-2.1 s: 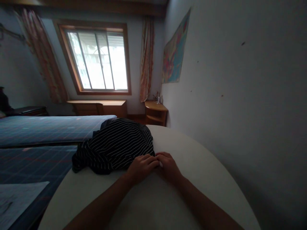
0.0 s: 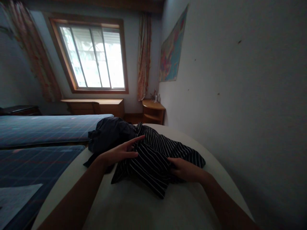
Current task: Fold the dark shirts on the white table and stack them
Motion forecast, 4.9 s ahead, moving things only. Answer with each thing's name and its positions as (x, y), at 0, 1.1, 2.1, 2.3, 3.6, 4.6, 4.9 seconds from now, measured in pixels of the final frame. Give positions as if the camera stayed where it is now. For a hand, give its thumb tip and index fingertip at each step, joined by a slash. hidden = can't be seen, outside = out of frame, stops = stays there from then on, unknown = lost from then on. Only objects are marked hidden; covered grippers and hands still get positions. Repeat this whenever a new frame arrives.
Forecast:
black shirt with white stripes: (154, 160) (158, 182) (157, 194) (156, 184) (157, 179) (157, 168) (155, 162)
left hand: (139, 155)/(144, 138) (142, 178)/(144, 176) (143, 166)/(144, 165) (142, 146)/(141, 142) (131, 152)/(133, 152) (131, 169)/(136, 172) (126, 141)/(128, 142)
right hand: (169, 170)/(163, 167) (179, 183)/(171, 175) (173, 169)/(172, 168) (176, 146)/(174, 150) (191, 152)/(189, 152) (190, 149)/(189, 149) (188, 150)/(188, 146)

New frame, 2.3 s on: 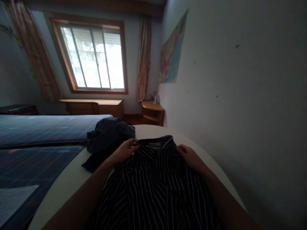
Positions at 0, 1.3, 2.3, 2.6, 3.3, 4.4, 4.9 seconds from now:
black shirt with white stripes: (154, 185) (156, 180) (155, 169) (154, 163) (154, 159) (155, 154) (157, 156)
left hand: (141, 147)/(140, 143) (130, 153)/(132, 153) (130, 170)/(135, 173) (125, 142)/(127, 143) (133, 159)/(134, 161) (136, 158)/(137, 158) (136, 148)/(138, 148)
right hand: (175, 147)/(173, 151) (189, 153)/(188, 153) (188, 151)/(187, 150) (187, 151)/(187, 147) (179, 155)/(177, 154) (178, 152)/(176, 151) (191, 150)/(186, 145)

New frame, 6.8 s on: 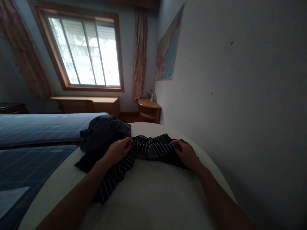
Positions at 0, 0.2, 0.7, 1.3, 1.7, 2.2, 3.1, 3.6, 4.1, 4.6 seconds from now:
black shirt with white stripes: (152, 149) (152, 151) (151, 150) (151, 155) (151, 161) (151, 177) (151, 179) (151, 180) (150, 180) (150, 184)
left hand: (131, 146)/(132, 144) (131, 150)/(133, 152) (127, 173)/(134, 160) (133, 163)/(134, 164) (137, 169)/(136, 169) (141, 179)/(145, 168) (145, 173)/(151, 164) (136, 194)/(141, 186) (136, 173)/(140, 167) (141, 162)/(145, 157)
right hand: (175, 148)/(171, 144) (177, 152)/(170, 145) (177, 151)/(170, 147) (179, 147)/(176, 145) (177, 151)/(174, 152) (167, 203)/(162, 196) (162, 170)/(155, 158) (169, 189)/(162, 189) (161, 175)/(156, 165) (161, 176)/(158, 176)

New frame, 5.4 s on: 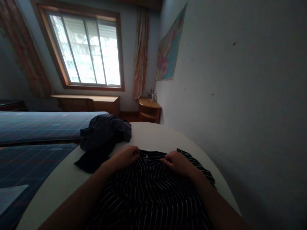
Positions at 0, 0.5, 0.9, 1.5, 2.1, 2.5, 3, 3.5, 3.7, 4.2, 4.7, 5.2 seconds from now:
black shirt with white stripes: (151, 190) (151, 191) (150, 189) (150, 190) (151, 190) (151, 189) (151, 191) (150, 184) (150, 179) (153, 180) (152, 180) (154, 178)
left hand: (138, 157)/(139, 156) (135, 160)/(137, 157) (133, 151)/(134, 150) (135, 156)/(138, 154) (137, 157)/(141, 156) (138, 154)/(141, 154) (135, 153)/(136, 153) (134, 147)/(136, 143) (136, 136)/(138, 136) (148, 146)/(150, 141) (148, 152)/(148, 145) (141, 152)/(141, 145)
right hand: (161, 161)/(166, 167) (162, 158)/(159, 152) (165, 157)/(159, 153) (159, 157)/(154, 150) (163, 160)/(163, 158) (171, 156)/(170, 154) (166, 159)/(164, 151) (169, 145)/(167, 142) (167, 136)/(166, 133) (176, 148)/(178, 145) (192, 141)/(191, 141) (201, 136)/(198, 140)

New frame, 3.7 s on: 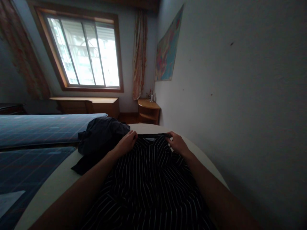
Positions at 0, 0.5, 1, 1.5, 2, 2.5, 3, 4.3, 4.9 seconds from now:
black shirt with white stripes: (149, 182) (152, 183) (151, 183) (153, 181) (152, 181) (153, 180) (155, 180) (157, 174) (154, 175)
left hand: (135, 138)/(137, 139) (147, 148)/(149, 143) (147, 154)/(147, 147) (140, 154)/(140, 147) (143, 151)/(140, 155) (147, 155)/(142, 151) (157, 159)/(153, 149) (147, 143)/(147, 140) (130, 144)/(127, 144)
right hand: (166, 138)/(165, 135) (175, 150)/(178, 146) (191, 142)/(190, 142) (200, 137)/(197, 141) (180, 150)/(180, 145) (180, 149)/(181, 144) (170, 150)/(173, 144) (166, 147)/(170, 142) (168, 148)/(171, 143)

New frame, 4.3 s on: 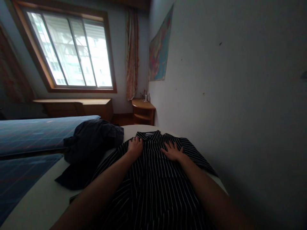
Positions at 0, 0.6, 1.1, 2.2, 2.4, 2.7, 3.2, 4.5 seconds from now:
black shirt with white stripes: (153, 178) (150, 179) (150, 179) (148, 177) (148, 176) (148, 176) (149, 173) (147, 175)
left hand: (141, 145)/(141, 142) (123, 148)/(119, 148) (125, 154)/(123, 155) (110, 150)/(107, 149) (103, 153)/(103, 151) (103, 139)/(101, 140) (94, 135)/(98, 130) (142, 152)/(138, 144)
right hand: (161, 148)/(165, 142) (163, 149)/(166, 143) (163, 149)/(166, 143) (137, 130)/(135, 130) (137, 127)/(136, 126) (138, 132)/(140, 124) (117, 175)/(120, 166) unknown

